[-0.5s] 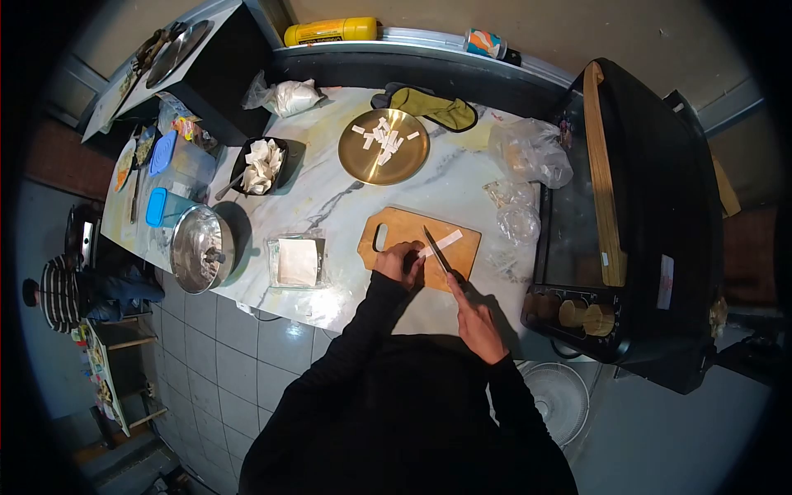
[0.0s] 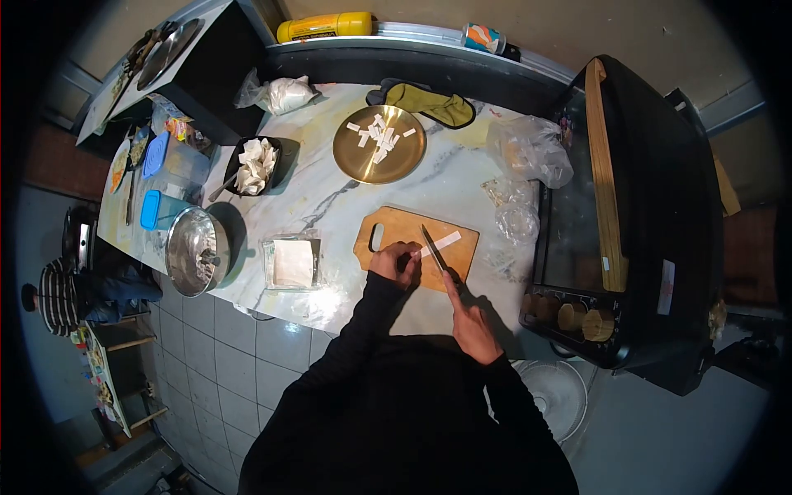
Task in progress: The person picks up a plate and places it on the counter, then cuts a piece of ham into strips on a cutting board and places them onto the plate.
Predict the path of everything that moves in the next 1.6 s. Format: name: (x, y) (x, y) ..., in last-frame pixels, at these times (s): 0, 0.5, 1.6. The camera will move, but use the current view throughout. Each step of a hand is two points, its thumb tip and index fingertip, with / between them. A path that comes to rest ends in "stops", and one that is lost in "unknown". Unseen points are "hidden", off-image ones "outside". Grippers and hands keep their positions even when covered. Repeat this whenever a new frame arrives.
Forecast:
kitchen knife: (439, 259) (436, 254) (454, 251)
left hand: (417, 254)/(417, 247) (415, 256)/(416, 250) (434, 249)/(431, 239)
right hand: (462, 319)/(449, 271) (460, 308)/(447, 263) (473, 301)/(465, 261)

